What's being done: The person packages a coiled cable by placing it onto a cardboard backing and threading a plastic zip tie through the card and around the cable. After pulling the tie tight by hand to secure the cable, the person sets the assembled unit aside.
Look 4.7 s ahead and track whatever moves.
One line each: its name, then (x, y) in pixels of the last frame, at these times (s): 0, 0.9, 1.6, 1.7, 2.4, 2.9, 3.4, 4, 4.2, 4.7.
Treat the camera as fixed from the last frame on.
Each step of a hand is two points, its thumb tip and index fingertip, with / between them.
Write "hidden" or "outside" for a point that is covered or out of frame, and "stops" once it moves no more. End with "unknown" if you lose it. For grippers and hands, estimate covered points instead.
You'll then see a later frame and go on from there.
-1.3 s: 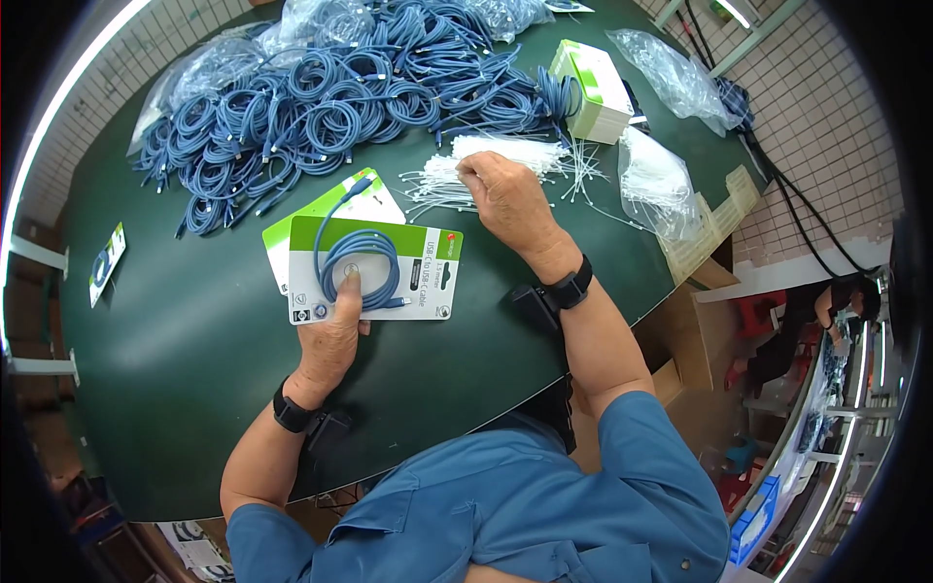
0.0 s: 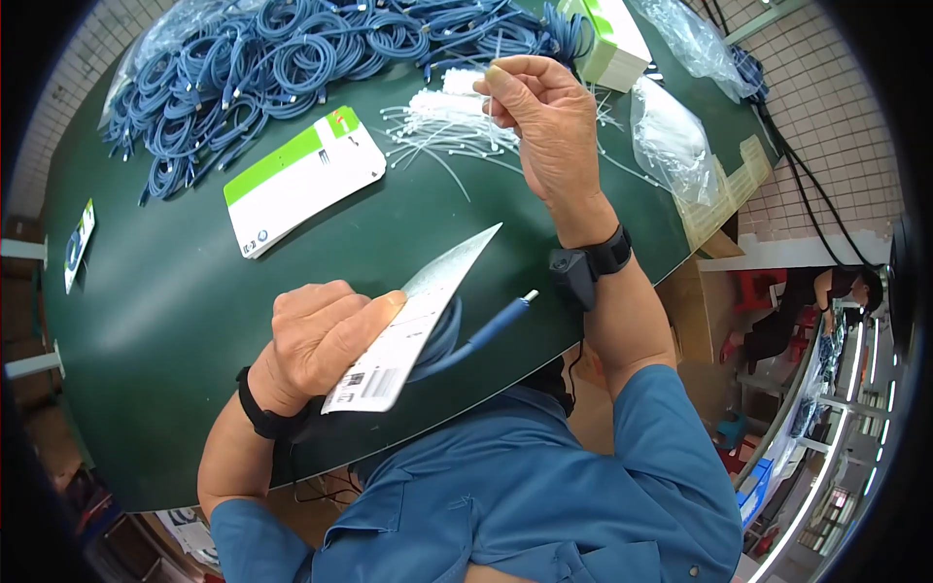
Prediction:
green and white backing card: (413, 321) (432, 341) (443, 381) (443, 382) (445, 382) (409, 338) (306, 192) (297, 188) (296, 191) (305, 191)
coiled blue USB cable: (445, 335) (510, 380) (538, 399) (537, 399) (540, 401) (481, 337) (286, 203) (280, 199) (282, 203) (297, 199)
white plastic zip tie: (494, 80) (431, 160) (427, 241) (427, 243) (434, 300) (422, 245) (322, 268) (320, 260) (321, 264) (323, 275)
left hand: (387, 327)/(397, 292) (393, 342)/(411, 311) (407, 369)/(427, 334) (407, 367)/(426, 333) (413, 359)/(427, 331) (397, 324)/(396, 289) (285, 205)/(274, 188) (284, 200)/(270, 184) (281, 199)/(268, 184) (296, 203)/(286, 185)
right hand: (492, 74)/(491, 65) (425, 146)/(410, 123) (410, 293)/(396, 273) (410, 299)/(395, 278) (420, 329)/(416, 316) (425, 207)/(417, 162) (357, 283)/(336, 291) (356, 301)/(325, 311) (356, 292)/(326, 303) (359, 242)/(341, 246)

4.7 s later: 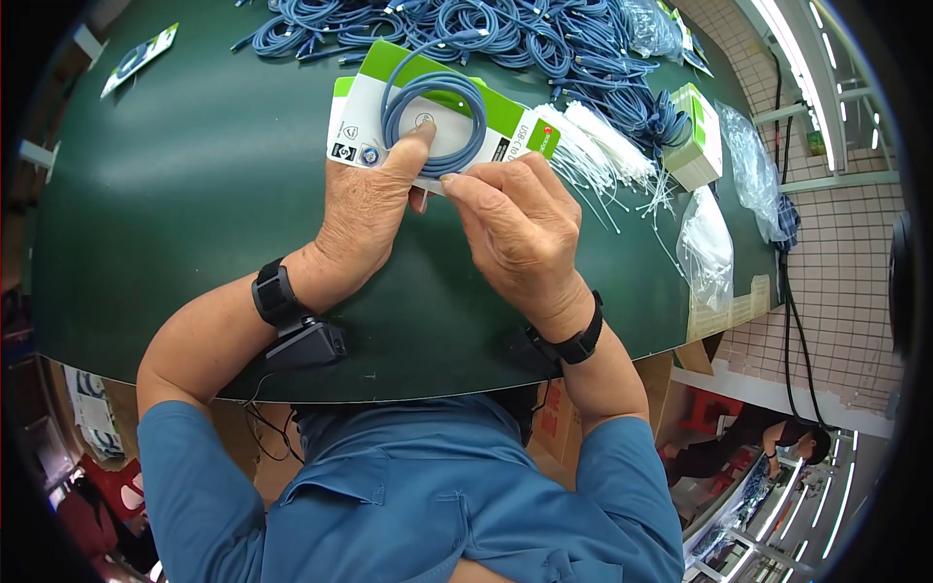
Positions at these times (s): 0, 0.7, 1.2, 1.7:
green and white backing card: (442, 122) (450, 126) (454, 136) (453, 143)
white plastic zip tie: (421, 201) (421, 216) stops
right hand: (460, 193)/(456, 185) (434, 235)/(426, 228) (444, 204)/(442, 193) (449, 202)/(444, 190)

